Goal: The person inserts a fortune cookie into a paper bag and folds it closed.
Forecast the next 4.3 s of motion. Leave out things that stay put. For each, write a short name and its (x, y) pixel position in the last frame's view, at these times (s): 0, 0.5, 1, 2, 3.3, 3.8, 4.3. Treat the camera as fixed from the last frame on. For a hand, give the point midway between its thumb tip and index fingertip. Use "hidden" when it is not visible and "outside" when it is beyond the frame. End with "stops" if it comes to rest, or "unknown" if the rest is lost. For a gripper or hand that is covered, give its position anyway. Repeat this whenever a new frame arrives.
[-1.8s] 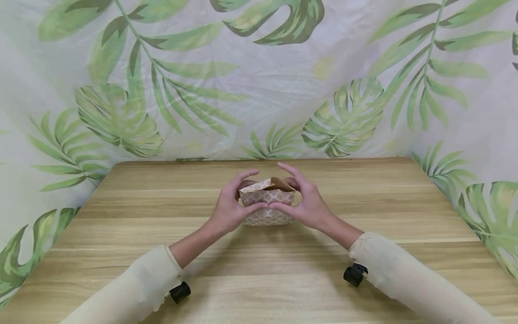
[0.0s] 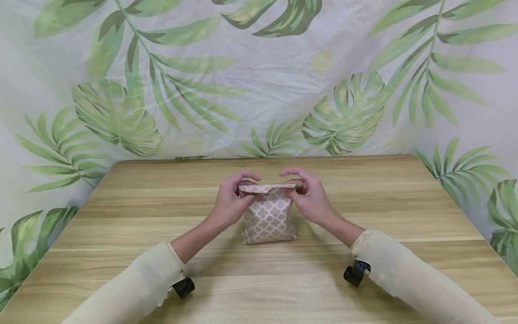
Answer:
patterned paper bag: (269, 215) (268, 219) (268, 223) (268, 226) (271, 229) (271, 222) (274, 224)
left hand: (249, 188) (249, 194) (247, 198) (255, 196) (254, 198) (247, 193) (250, 193)
right hand: (274, 183) (275, 192) (276, 195) (273, 193) (264, 198) (267, 193) (253, 193)

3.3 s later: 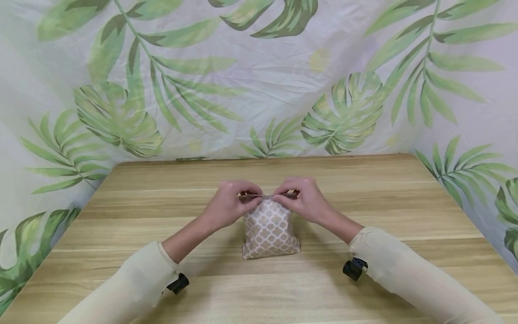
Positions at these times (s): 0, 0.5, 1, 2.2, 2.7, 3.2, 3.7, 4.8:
left hand: (253, 197) (247, 192) (250, 193) (245, 195) (242, 194) (245, 193) (244, 194) (240, 197)
right hand: (263, 197) (267, 192) (253, 192) (279, 188) (276, 189) (250, 192) (254, 193) (277, 192)

